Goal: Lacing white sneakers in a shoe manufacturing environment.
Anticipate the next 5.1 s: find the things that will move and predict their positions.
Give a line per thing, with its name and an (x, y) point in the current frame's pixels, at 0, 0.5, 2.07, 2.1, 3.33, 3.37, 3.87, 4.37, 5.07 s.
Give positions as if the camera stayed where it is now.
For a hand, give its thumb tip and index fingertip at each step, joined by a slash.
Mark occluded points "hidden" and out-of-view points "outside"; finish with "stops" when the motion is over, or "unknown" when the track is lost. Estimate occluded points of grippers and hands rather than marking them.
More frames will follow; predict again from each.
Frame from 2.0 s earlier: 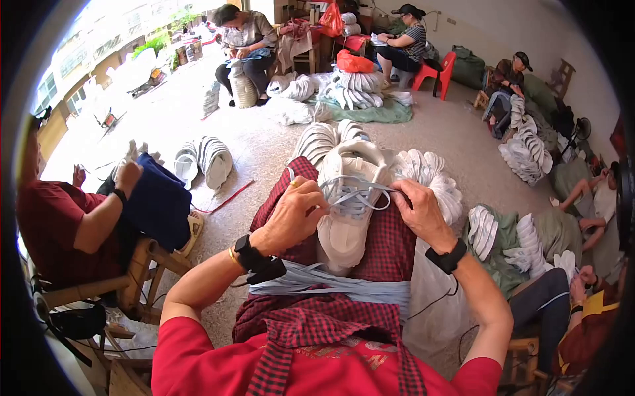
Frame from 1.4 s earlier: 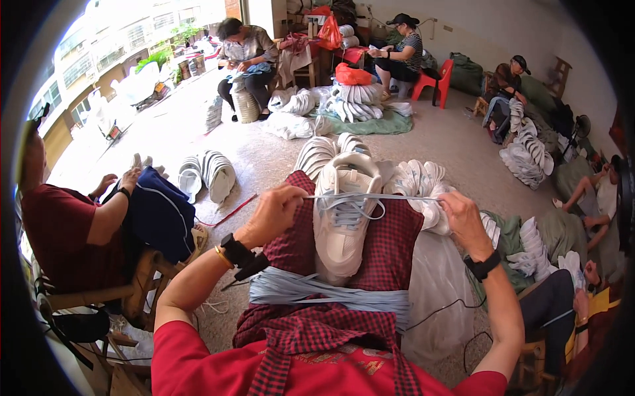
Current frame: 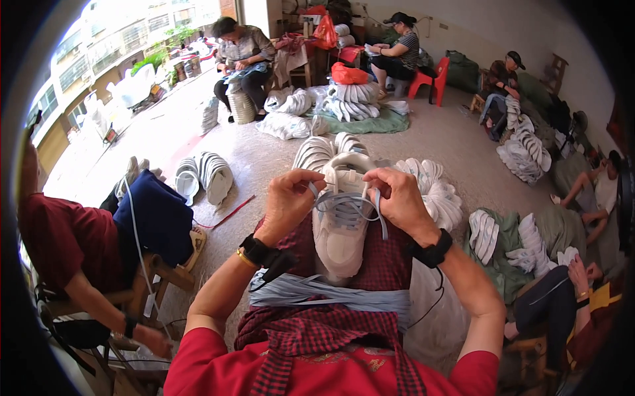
white sneaker upper: (342, 218) (340, 216) (342, 218) (341, 217) (522, 268) (524, 290) (504, 361) (442, 327) (423, 323)
light blue shoelace: (345, 208) (344, 209) (351, 211) (350, 209) (543, 274) (546, 296) (521, 362) (438, 329) (431, 323)
left hand: (320, 184)/(321, 181) (327, 189)/(330, 183) (320, 193)/(329, 168) (317, 195)/(325, 168) (299, 207)/(307, 191) (295, 206)/(303, 189) (291, 202)/(300, 184) (281, 211)/(286, 190) (329, 198)/(326, 173)
right hand: (370, 190)/(368, 179) (373, 195)/(373, 183) (355, 180)/(357, 166) (355, 180)/(356, 166) (554, 265)/(551, 251) (557, 284)/(557, 270) (529, 354)/(529, 343) (447, 323)/(453, 313) (352, 226)/(359, 184)

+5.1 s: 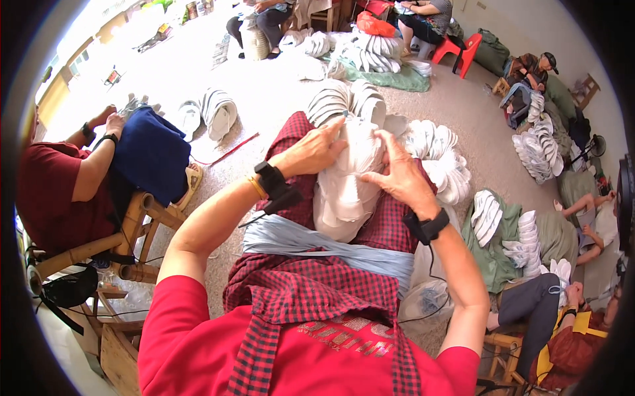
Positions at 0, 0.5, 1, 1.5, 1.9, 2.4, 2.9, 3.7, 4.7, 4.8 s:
light blue shoelace: hidden hidden hidden hidden hidden hidden hidden hidden (366, 111) (418, 175)
left hand: (344, 144)/(344, 117) (376, 144)/(362, 125) (363, 123)/(356, 120) (370, 117)/(351, 118) (376, 128)/(360, 126) (377, 149)/(366, 134) (367, 155)/(372, 130) (327, 182)/(326, 176) (213, 66)/(221, 97) (334, 159)/(342, 166)
right hand: (365, 178)/(379, 134) (364, 194)/(387, 149) (386, 170)/(385, 137) (385, 170)/(394, 154) (368, 161)/(376, 148) (379, 159)/(385, 153) (372, 153)/(379, 153) (368, 248)/(370, 239) (471, 214)/(472, 214) (468, 214)/(470, 208)

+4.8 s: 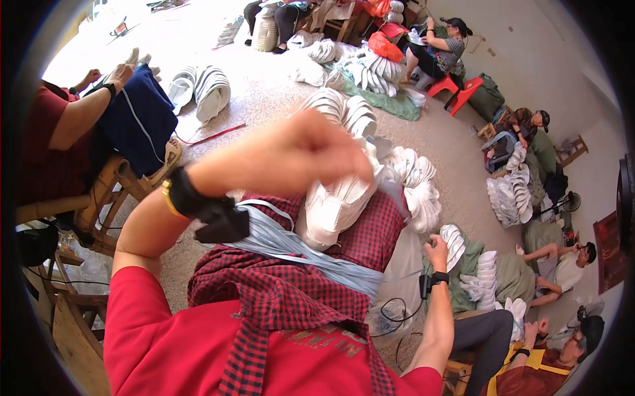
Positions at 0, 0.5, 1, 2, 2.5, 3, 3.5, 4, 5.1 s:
light blue shoelace: (397, 198) (358, 210) (354, 192) (357, 200) (358, 200) (358, 194) (349, 198) (331, 188) (335, 192)
left hand: (346, 174)/(348, 181) (357, 212)/(345, 203) (345, 192)/(342, 187) (330, 190)/(327, 185) (331, 190)/(327, 185) (332, 190)/(329, 185) (331, 191)/(330, 188) (267, 160)/(268, 160) (259, 169)/(270, 167)
right hand: (433, 241)/(436, 236) (364, 207)/(352, 209) (356, 196)/(356, 196) (357, 198)/(359, 199) (358, 197)/(360, 199) (355, 194)/(360, 191) (351, 198)/(353, 198) (354, 202)/(360, 192) (383, 225)/(384, 219)

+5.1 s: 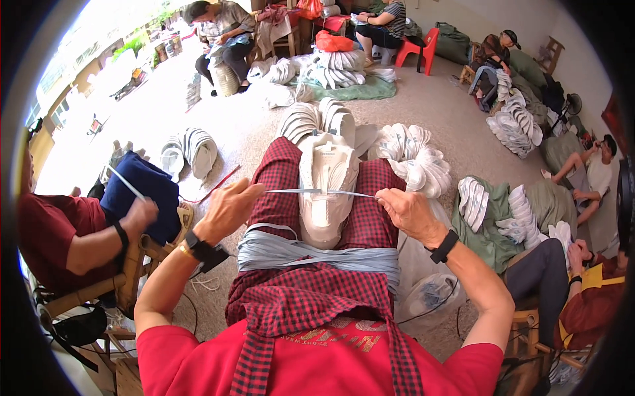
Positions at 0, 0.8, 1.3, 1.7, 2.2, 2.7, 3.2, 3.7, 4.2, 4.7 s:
light blue shoelace: (323, 191) (324, 184) (328, 185) (323, 192) (324, 191) (326, 197) (327, 194) (325, 197) (316, 196) (313, 204)
right hand: (383, 204)/(382, 198) (542, 231)/(542, 219) (585, 222)/(587, 213) (418, 179)/(415, 175) (355, 212)/(353, 214) (352, 193)/(353, 194) (348, 200)/(353, 201) (347, 198)/(345, 192) (348, 194)/(342, 186) (361, 193)/(345, 177)

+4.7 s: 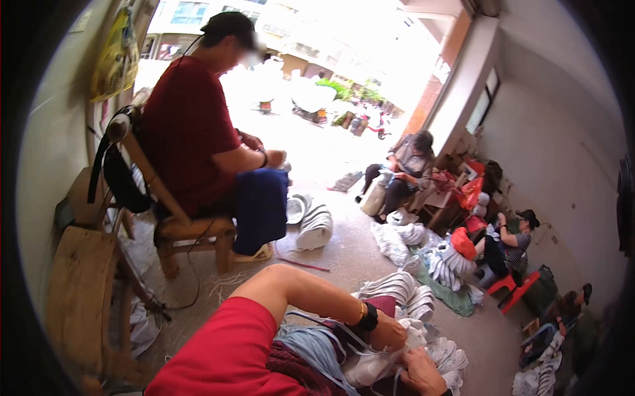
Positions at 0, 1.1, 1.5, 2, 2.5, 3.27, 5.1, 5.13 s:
light blue shoelace: (367, 351) (390, 357) (375, 356) (381, 355) (388, 357) stops
left hand: (378, 346)/(386, 349) (388, 349)/(391, 345) (394, 351)/(391, 348) (385, 346)/(380, 339) (422, 337)/(414, 346) (449, 333)/(435, 346) (468, 164)/(476, 145) (474, 165)/(481, 146)
right hand: (403, 371)/(404, 354) (400, 365)/(403, 363) (401, 364)/(404, 364) (423, 335)/(419, 340) (421, 345)/(413, 346) (419, 343)/(413, 344) (410, 373)/(416, 365) (420, 364)/(427, 352)

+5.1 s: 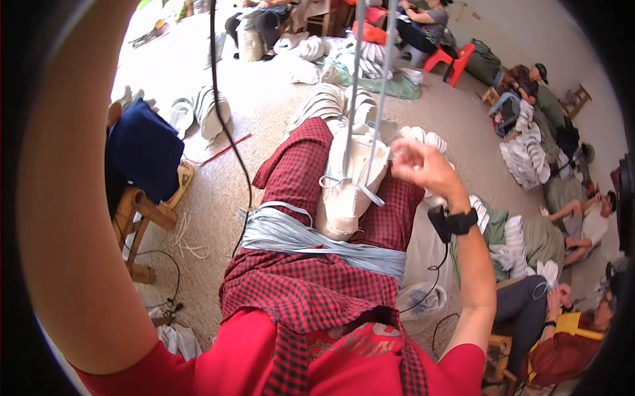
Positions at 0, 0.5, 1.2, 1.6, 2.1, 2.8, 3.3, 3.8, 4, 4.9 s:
left hand: outside outside (324, 186)/(335, 186) (315, 176)/(318, 172) (324, 211)/(341, 189) (338, 162)/(339, 157) (299, 119)/(305, 140) (211, 142)/(212, 135) (264, 136)/(261, 134) (119, 106)/(132, 76)
right hand: (391, 176)/(389, 157) (373, 121)/(371, 134) (370, 125)/(367, 134) (371, 125)/(368, 136) (363, 117)/(360, 128) (394, 33)/(390, 52) (532, 68)/(527, 93) (455, 205)/(454, 214) (426, 175)/(422, 171) (547, 204)/(545, 195)

